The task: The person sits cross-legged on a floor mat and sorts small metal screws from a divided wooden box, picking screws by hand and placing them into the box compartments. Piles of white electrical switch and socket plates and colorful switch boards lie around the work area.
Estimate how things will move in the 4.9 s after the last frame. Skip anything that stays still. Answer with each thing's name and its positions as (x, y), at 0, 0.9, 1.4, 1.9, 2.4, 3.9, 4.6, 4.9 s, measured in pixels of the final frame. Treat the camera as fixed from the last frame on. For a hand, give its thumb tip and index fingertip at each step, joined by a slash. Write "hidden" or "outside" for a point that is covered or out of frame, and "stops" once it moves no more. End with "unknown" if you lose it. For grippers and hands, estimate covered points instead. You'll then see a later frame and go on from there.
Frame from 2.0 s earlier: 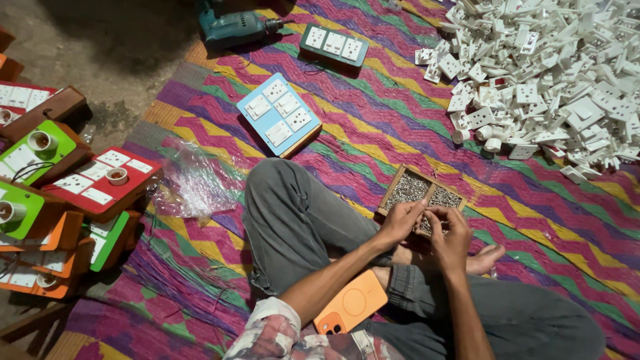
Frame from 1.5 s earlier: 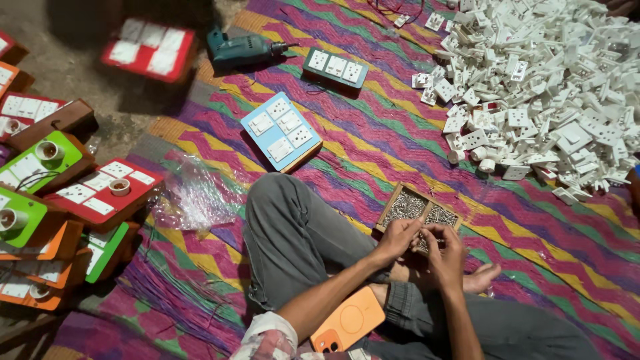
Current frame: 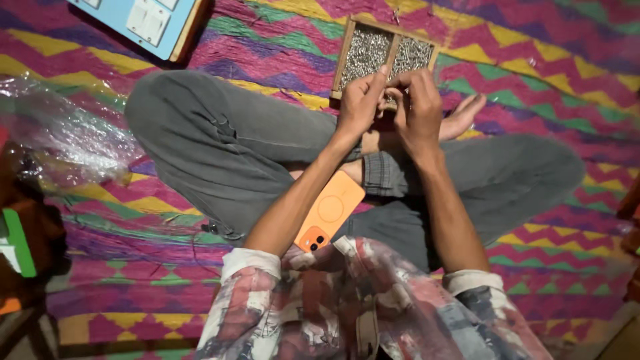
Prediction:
small metal screw: (387, 86) (372, 90) (375, 88) (375, 89) (398, 86) hidden (383, 66) (380, 66)
left hand: (382, 71)/(385, 98) (365, 75)/(371, 100) (327, 61)/(336, 90) (371, 78)/(375, 99) (347, 64)/(358, 88) (346, 46)/(357, 71) (379, 70)/(378, 64) (379, 65)/(377, 60)
right hand: (392, 88)/(397, 84) (379, 92)/(380, 83) (377, 87)/(382, 75) (380, 90)/(380, 83) (404, 86)/(405, 80) outside (388, 63)/(386, 54) (384, 64)/(384, 56)

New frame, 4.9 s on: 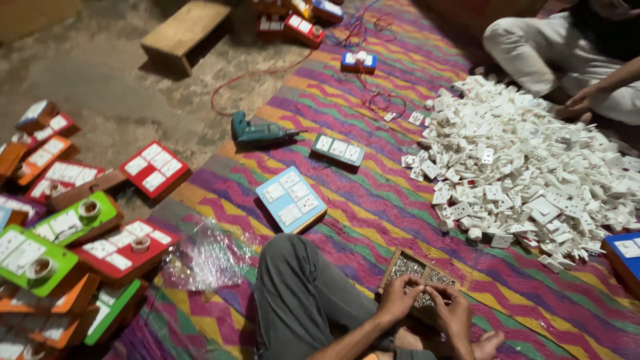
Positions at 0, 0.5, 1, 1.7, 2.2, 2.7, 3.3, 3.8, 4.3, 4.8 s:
left hand: (424, 285)/(423, 282) (420, 285)/(419, 281) (422, 287)/(421, 280) (420, 286)/(417, 285) (416, 278)/(417, 291) (417, 275)/(418, 294) (391, 266)/(386, 255) (315, 258)/(258, 235) (310, 268)/(277, 242) (307, 285)/(281, 251)
right hand: (428, 287)/(428, 282) (426, 288)/(427, 283) (429, 287)/(430, 284) (426, 284)/(425, 284) (421, 284)/(421, 280) (418, 284)/(420, 275) (404, 266)/(399, 268) (266, 216)/(269, 221) (264, 223)/(262, 230) (264, 235)/(264, 242)

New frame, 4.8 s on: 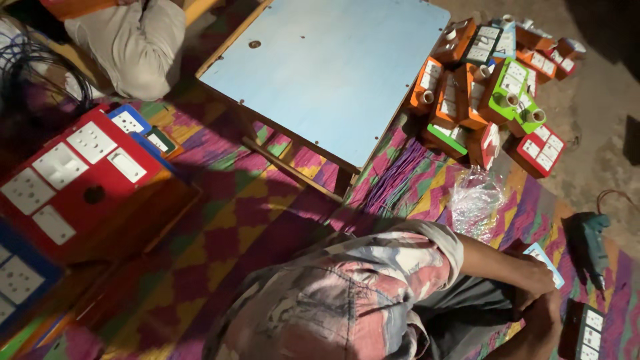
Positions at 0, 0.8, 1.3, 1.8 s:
left hand: (517, 313)/(547, 291) (506, 312)/(527, 291) (505, 318)/(537, 305) (501, 329)/(518, 299)

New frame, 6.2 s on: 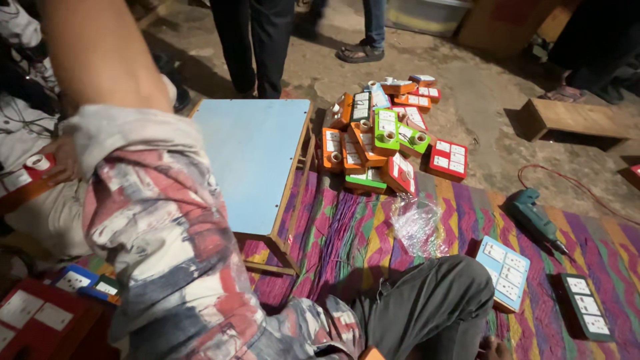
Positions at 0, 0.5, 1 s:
right hand: (481, 311)/(481, 313) (535, 357)/(529, 356) outside

